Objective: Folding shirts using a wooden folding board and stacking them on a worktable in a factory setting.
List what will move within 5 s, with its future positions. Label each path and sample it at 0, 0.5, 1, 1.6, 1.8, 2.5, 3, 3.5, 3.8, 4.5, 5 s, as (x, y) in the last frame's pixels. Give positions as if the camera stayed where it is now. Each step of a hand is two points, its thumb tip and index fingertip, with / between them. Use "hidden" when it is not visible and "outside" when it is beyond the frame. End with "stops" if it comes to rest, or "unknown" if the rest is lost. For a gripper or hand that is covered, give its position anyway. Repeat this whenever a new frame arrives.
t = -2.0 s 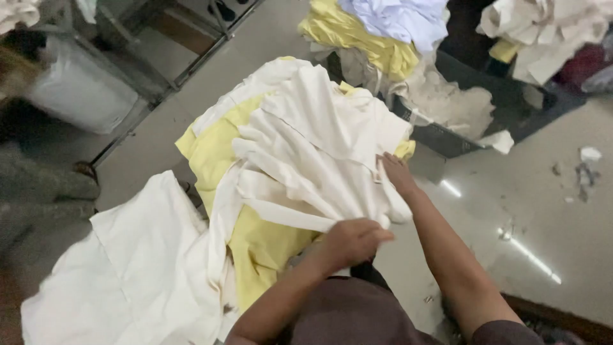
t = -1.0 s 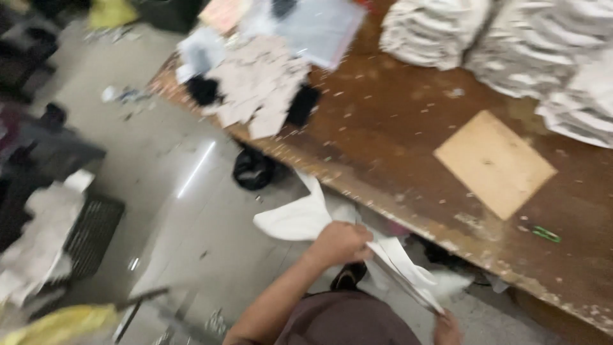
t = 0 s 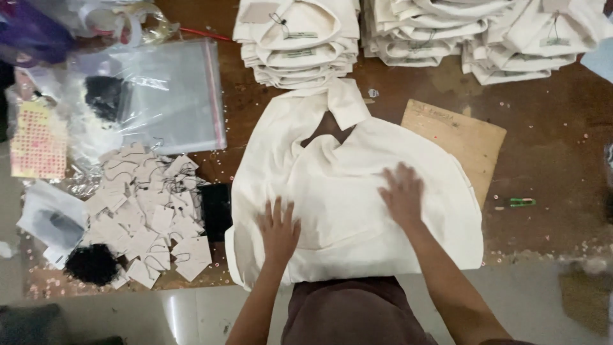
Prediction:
green thread snips: (518, 202) (518, 202) (508, 210) (510, 195) (504, 189) (499, 185) (497, 182) (513, 193) (526, 191) (502, 198) (493, 186)
left hand: (299, 219)/(293, 203) (315, 155)/(306, 142) (494, 191)/(498, 180) (517, 174)/(513, 174) (513, 173)/(510, 173) (522, 170)/(517, 170) (524, 169)/(519, 169) (593, 114)/(579, 118) outside (512, 168)/(508, 171) (522, 167)/(517, 168)
right hand: (380, 189)/(385, 169) (449, 184)/(450, 167) (526, 216)/(530, 209) (523, 192)/(522, 187) (523, 187)/(518, 192) (515, 183)/(520, 190) (516, 175)/(521, 182) (536, 188)/(540, 194) (547, 192)/(553, 189) (529, 183)/(525, 191) (521, 175)/(515, 181)

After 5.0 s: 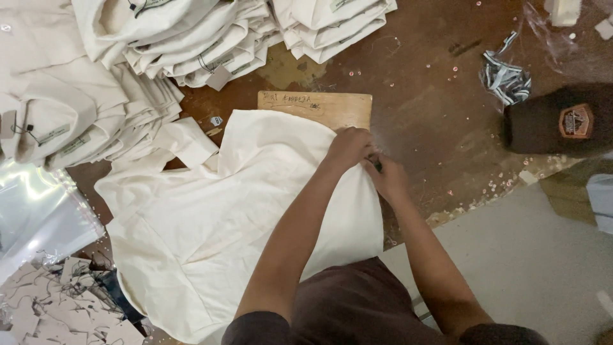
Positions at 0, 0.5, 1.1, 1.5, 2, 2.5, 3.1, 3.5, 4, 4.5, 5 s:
cream long-sleeved shirt: (241, 222) (241, 222) (241, 222) (241, 222) (241, 222) (241, 222) (260, 227) (250, 238) (245, 228) (215, 249) (236, 211)
wooden folding board: (326, 115) (326, 115) (324, 125) (242, 214) (159, 304) (165, 282) (144, 287) stops
green thread snips: (374, 161) (411, 147) (444, 145) stops
left hand: (369, 148)/(365, 150) (382, 146)/(404, 120) (283, 181)/(273, 162) (198, 290)/(185, 284) outside (133, 338)/(119, 334) outside/(222, 343) outside/(133, 339) outside outside/(159, 310) (172, 289)/(168, 281)
right hand: (365, 161)/(370, 163) (402, 158)/(423, 140) (366, 108)/(381, 109) unknown

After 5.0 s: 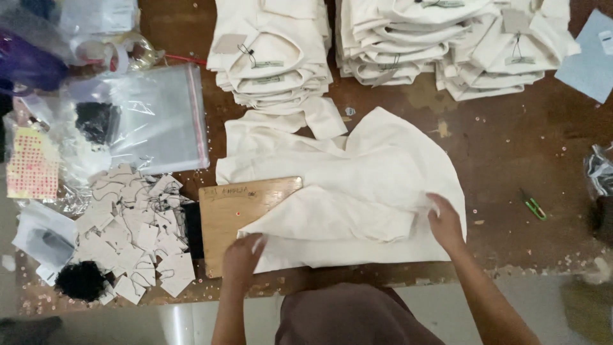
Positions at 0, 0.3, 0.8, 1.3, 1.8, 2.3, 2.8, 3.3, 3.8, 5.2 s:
cream long-sleeved shirt: (345, 196) (343, 197) (341, 223) (332, 227) (312, 258) (327, 240) (347, 227) (342, 226) (319, 234) (293, 235)
wooden folding board: (239, 216) (239, 216) (239, 216) (239, 216) (239, 216) (239, 216) (239, 216) (239, 216) (239, 216) (349, 267)
left hand: (265, 242)/(260, 234) (245, 149)/(226, 141) (243, 238)/(240, 230) (248, 249)/(246, 248) (246, 254)/(264, 252) (264, 263)/(254, 251) (385, 244)/(371, 226) (447, 270)/(446, 249) (406, 283)/(383, 278) (279, 313)/(280, 308)
right hand: (428, 217)/(421, 199) (383, 137)/(366, 121) (423, 241)/(420, 232) (324, 148)/(322, 145) (271, 266)/(265, 260) (262, 212)/(264, 193) (479, 208)/(489, 192) (431, 194)/(430, 189) (420, 234)/(403, 234) (308, 203)/(307, 200)

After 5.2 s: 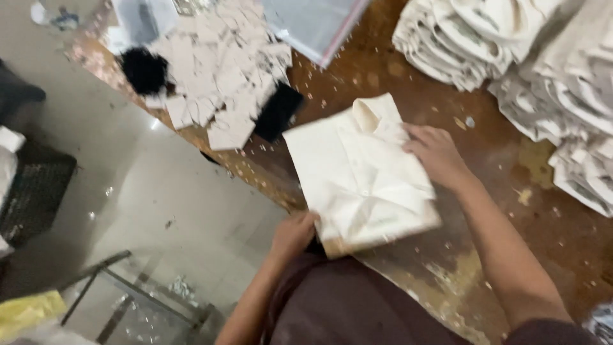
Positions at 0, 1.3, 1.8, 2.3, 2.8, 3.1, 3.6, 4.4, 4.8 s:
cream long-sleeved shirt: (359, 177) (364, 164) (377, 161) stops
wooden folding board: (381, 238) (493, 232) (487, 230) stops
paper hang tag with black string: hidden hidden hidden hidden hidden (235, 91) (349, 184) (349, 231) (344, 227)
left hand: (312, 226)/(318, 223) (334, 196)/(331, 202) (291, 113)/(285, 90) (279, 99)/(276, 82) (234, 73)/(233, 64) (246, 89)/(241, 87) (357, 192)/(354, 189) (372, 208)/(371, 207) (376, 209)/(377, 208)
right hand: (414, 159)/(412, 156) (446, 215)/(471, 210) (310, 152)/(327, 137) (289, 124)/(306, 108) (309, 153)/(321, 136) (339, 178)/(350, 159) (393, 209)/(385, 212) (371, 215)/(367, 216) (370, 216)/(374, 212)

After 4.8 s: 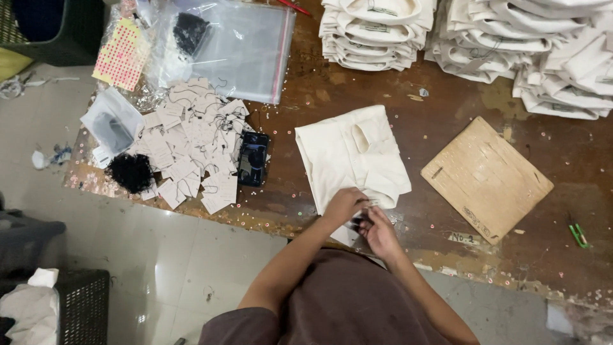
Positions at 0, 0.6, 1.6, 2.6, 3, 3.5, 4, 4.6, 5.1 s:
cream long-sleeved shirt: (352, 160) (353, 160) (351, 162) (349, 162) (347, 160) (345, 177) (401, 200) outside outside
paper hang tag with black string: (349, 232) (365, 228) (371, 221) (378, 223) (375, 174) (363, 191) (414, 210) outside hidden
left hand: (368, 204)/(369, 202) (349, 181)/(349, 179) (365, 200)/(371, 182) (362, 193)/(364, 184) (342, 195)/(345, 187) (341, 193)/(311, 185) (400, 184)/(389, 163) outside outside
right hand: (368, 212)/(370, 206) (372, 233)/(372, 219) (373, 208)/(375, 204) (369, 219)/(379, 215) (380, 184)/(382, 173) (373, 170)/(382, 165) (451, 184)/(466, 176) outside outside

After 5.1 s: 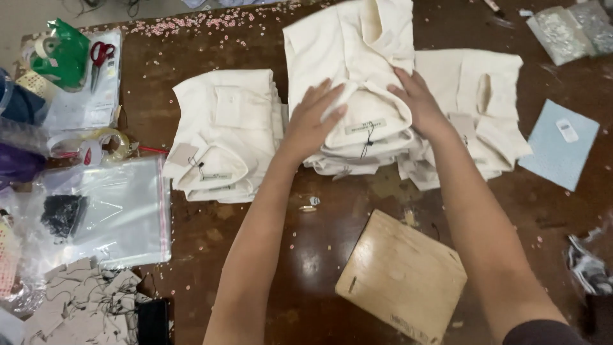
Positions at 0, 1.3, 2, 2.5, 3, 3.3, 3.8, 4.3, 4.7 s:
cream long-sleeved shirt: (352, 72) hidden hidden (347, 116) stops
wooden folding board: (402, 280) (402, 280) (402, 280) (402, 280) (402, 280) (402, 280) (402, 280) (402, 280) (463, 264)
cream long-sleeved shirt: hidden outside outside outside outside outside (315, 333) (329, 319) (325, 310)
left hand: (346, 109)/(343, 87) outside outside outside outside outside outside/(220, 340) (255, 285)/(248, 266) (253, 288)/(244, 269)
right hand: (390, 85)/(396, 72) outside outside outside outside (483, 289)/(488, 281) (338, 293)/(352, 265) (370, 265)/(383, 244) (449, 285)/(459, 273)

